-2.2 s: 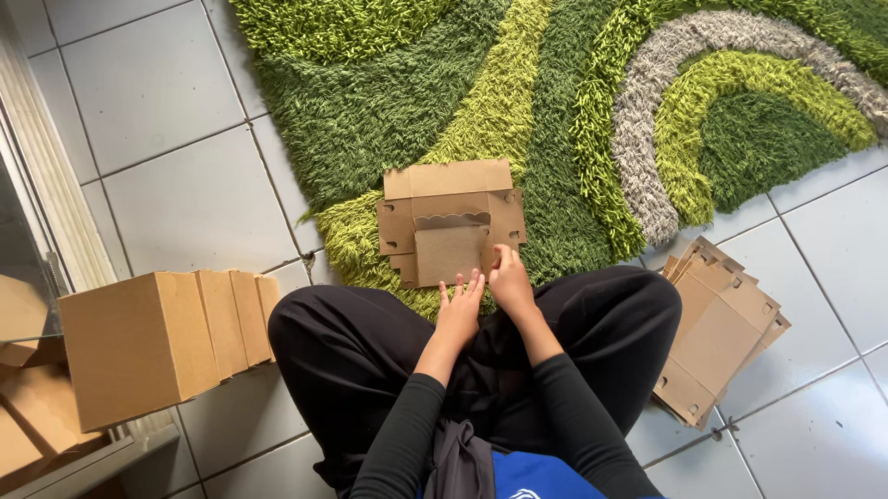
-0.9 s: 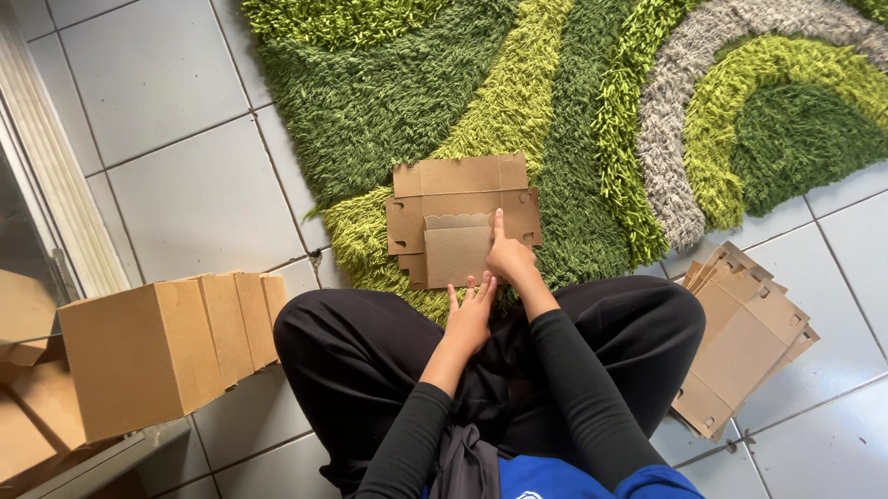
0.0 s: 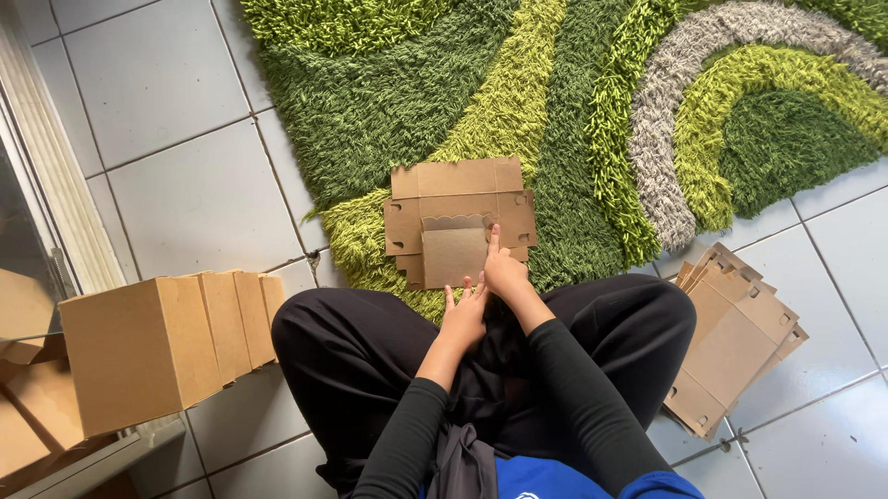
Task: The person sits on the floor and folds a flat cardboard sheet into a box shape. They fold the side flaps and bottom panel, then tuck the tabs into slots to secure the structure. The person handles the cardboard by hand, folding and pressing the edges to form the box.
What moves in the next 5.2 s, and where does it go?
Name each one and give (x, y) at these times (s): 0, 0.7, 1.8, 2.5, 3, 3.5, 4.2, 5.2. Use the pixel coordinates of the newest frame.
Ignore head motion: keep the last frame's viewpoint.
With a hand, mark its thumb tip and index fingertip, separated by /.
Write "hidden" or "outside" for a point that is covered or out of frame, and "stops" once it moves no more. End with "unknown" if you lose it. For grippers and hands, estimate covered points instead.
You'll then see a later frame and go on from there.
left hand: (477, 324)/(490, 281) (475, 322)/(489, 280) (478, 310)/(490, 282) (474, 314)/(485, 281) (474, 312)/(485, 278) (464, 307)/(447, 271) (460, 315)/(440, 271) (455, 298)/(450, 269)
right hand: (483, 273)/(499, 227) (493, 286)/(498, 261) (497, 302)/(490, 264) (483, 287)/(486, 248) (487, 287)/(485, 255) (484, 290)/(472, 252) (499, 290)/(505, 251) (482, 255)/(466, 214)

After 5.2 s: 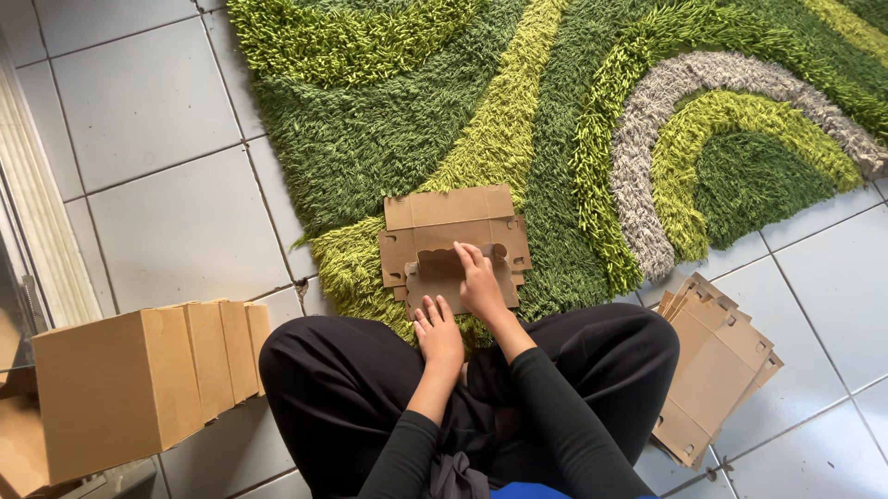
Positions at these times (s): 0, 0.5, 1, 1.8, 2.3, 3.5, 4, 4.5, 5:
left hand: (444, 328)/(439, 299) (436, 291)/(423, 272) (423, 279)/(406, 267) (421, 293)/(419, 269) (438, 311)/(440, 265) (450, 306)/(454, 264) (445, 312)/(447, 263) (444, 307)/(447, 262) (443, 294)/(448, 264)
right hand: (471, 285)/(456, 244) (473, 294)/(456, 254) (474, 294)/(458, 264) (471, 299)/(456, 273) (476, 302)/(464, 270) (474, 304)/(457, 258) (491, 302)/(486, 249) (463, 303)/(452, 259) (462, 293)/(454, 261)

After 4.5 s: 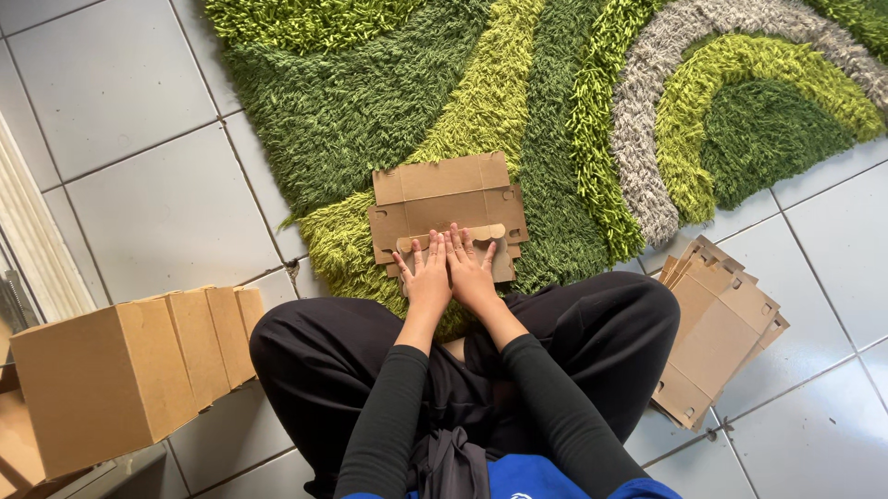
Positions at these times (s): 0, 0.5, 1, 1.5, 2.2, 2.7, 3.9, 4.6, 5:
brown die-cut cardboard box sheet: (448, 219) (446, 223) (446, 221) (444, 223) (445, 222) (446, 228) (443, 230) (444, 234) (452, 237)
left hand: (438, 284)/(440, 237) (437, 270)/(441, 239) (437, 265)/(441, 237) (435, 266)/(439, 236) (426, 283)/(428, 234) (413, 291)/(398, 251) (412, 282)/(409, 277) (417, 270)/(415, 273) (425, 283)/(417, 280)
right hand: (458, 278)/(445, 234) (457, 268)/(446, 235) (454, 266)/(445, 235) (452, 266)/(443, 231) (470, 283)/(454, 233) (492, 296)/(488, 242) (500, 250)/(495, 248) (491, 254)/(496, 247) (493, 256)/(500, 249)

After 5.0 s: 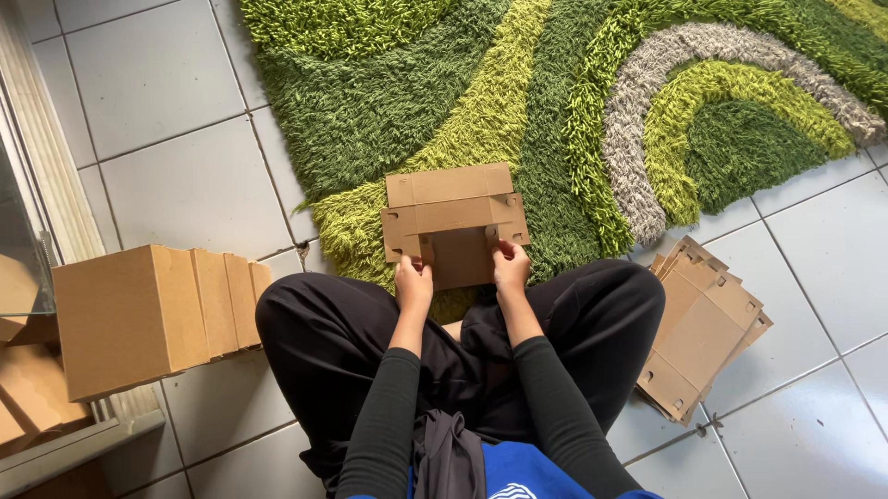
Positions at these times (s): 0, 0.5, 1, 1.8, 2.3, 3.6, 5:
left hand: (427, 267)/(419, 265) (443, 266)/(443, 259) (430, 283)/(427, 264) (433, 279)/(432, 244) (430, 283)/(435, 244) (431, 288)/(433, 243) (428, 278)/(431, 248)
right hand: (492, 246)/(499, 240) (480, 252)/(474, 240) (488, 260)/(490, 221) (476, 278)/(461, 244) (474, 277)/(443, 242) (488, 279)/(485, 235) (470, 245)/(467, 230)

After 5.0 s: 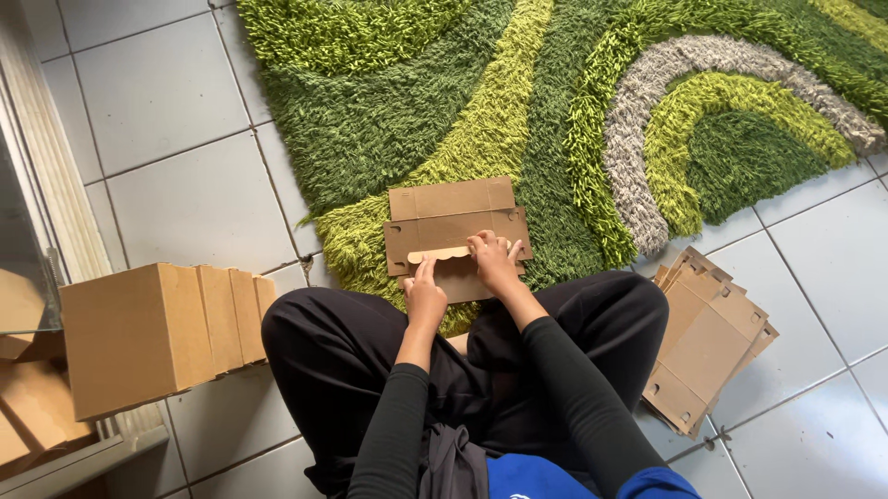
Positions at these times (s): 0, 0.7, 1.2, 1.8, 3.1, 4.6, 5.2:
brown die-cut cardboard box sheet: (455, 240) (446, 203) (456, 188) (451, 208) (458, 211) (448, 212) (447, 213)
left hand: (432, 291)/(435, 261) (388, 278)/(381, 265) (374, 269)/(376, 261) (408, 274)/(394, 271) (413, 285)/(396, 277) (415, 288)/(397, 277) (459, 307)/(475, 280)
right hand: (474, 258)/(470, 242) (508, 196)/(511, 197) (495, 112)/(500, 115) (512, 211)/(520, 212) (528, 251)/(525, 250) (507, 275)/(490, 257) (501, 283)/(485, 274)

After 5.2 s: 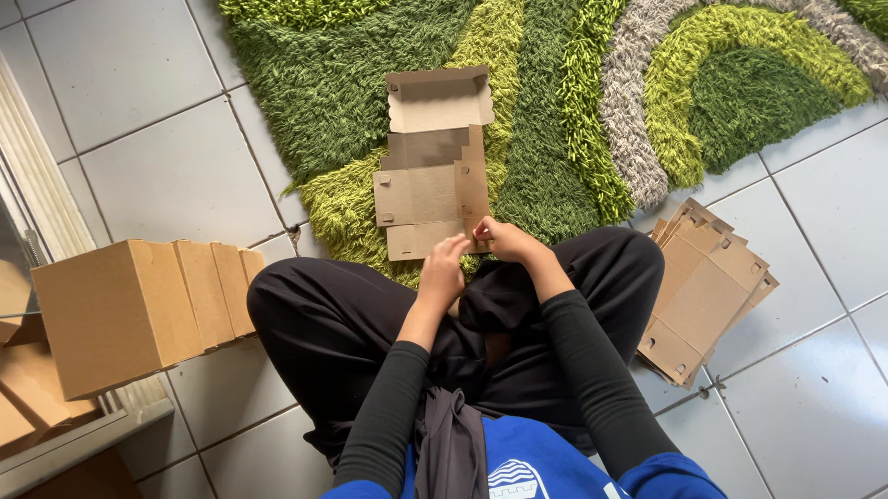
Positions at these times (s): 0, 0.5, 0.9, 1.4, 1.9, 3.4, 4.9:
right hand: (495, 245)/(478, 236) (493, 247)/(458, 234) (512, 235)/(495, 214) (501, 237)/(488, 218) (493, 243)/(485, 218) (491, 254)/(496, 265) (494, 246)/(484, 221)

